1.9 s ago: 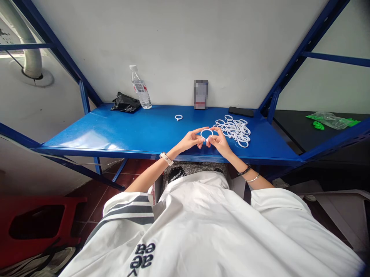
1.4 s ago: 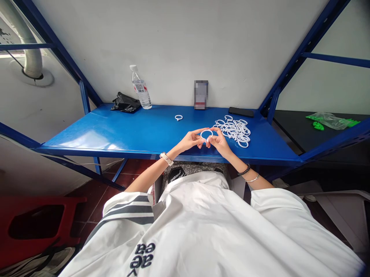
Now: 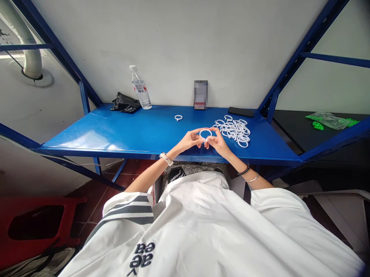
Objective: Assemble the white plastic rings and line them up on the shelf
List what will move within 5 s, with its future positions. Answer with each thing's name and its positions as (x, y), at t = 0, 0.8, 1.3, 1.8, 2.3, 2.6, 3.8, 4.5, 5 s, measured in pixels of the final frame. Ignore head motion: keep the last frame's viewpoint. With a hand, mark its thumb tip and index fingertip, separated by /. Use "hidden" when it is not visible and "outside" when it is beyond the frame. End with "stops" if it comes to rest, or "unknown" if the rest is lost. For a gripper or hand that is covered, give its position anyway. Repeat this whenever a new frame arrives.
left hand: (206, 140)/(209, 129) (207, 141)/(209, 131) (208, 142)/(210, 136) (208, 143)/(210, 138) (208, 143)/(210, 138) (207, 142)/(210, 138) (206, 141)/(204, 146) (206, 140)/(204, 144) (205, 135)/(202, 138)

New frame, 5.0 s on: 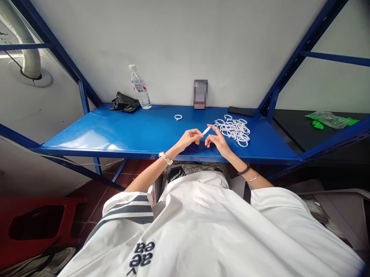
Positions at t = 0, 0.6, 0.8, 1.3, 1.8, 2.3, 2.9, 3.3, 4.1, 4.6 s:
left hand: (205, 135)/(201, 137) (202, 130)/(198, 132) (201, 130)/(197, 133) (203, 131)/(198, 133) (206, 136)/(203, 137) (206, 135)/(205, 141) (207, 139)/(203, 146) (208, 139)/(202, 147) (207, 137)/(200, 146) (207, 138)/(205, 145)
right hand: (209, 135)/(206, 125) (209, 133)/(204, 137) (208, 134)/(204, 137) (207, 135)/(205, 136) (212, 131)/(208, 132) (212, 131)/(210, 126) (211, 131)/(206, 131) (209, 133)/(204, 133) (206, 136)/(204, 135) (205, 138)/(204, 137)

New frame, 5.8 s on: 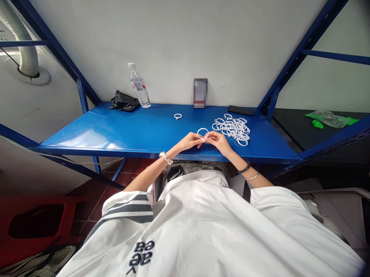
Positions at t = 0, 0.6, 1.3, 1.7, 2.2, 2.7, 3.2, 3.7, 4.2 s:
right hand: (205, 139)/(205, 138) (206, 136)/(206, 136) (205, 137)/(207, 137) (205, 137)/(207, 138) (205, 137)/(205, 136) (212, 130)/(211, 130) (209, 133)/(208, 129) (209, 132)/(208, 133) (209, 133)/(207, 134)

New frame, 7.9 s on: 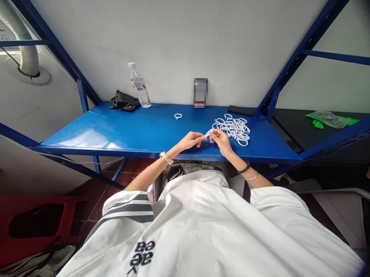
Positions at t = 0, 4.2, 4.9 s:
white plastic ring: (209, 132) (198, 133) (198, 131)
left hand: (207, 137)/(206, 142) (176, 107)/(184, 104) (198, 134)/(200, 125)
right hand: (209, 133)/(210, 136) (202, 135)/(200, 135) (202, 133)/(199, 130)

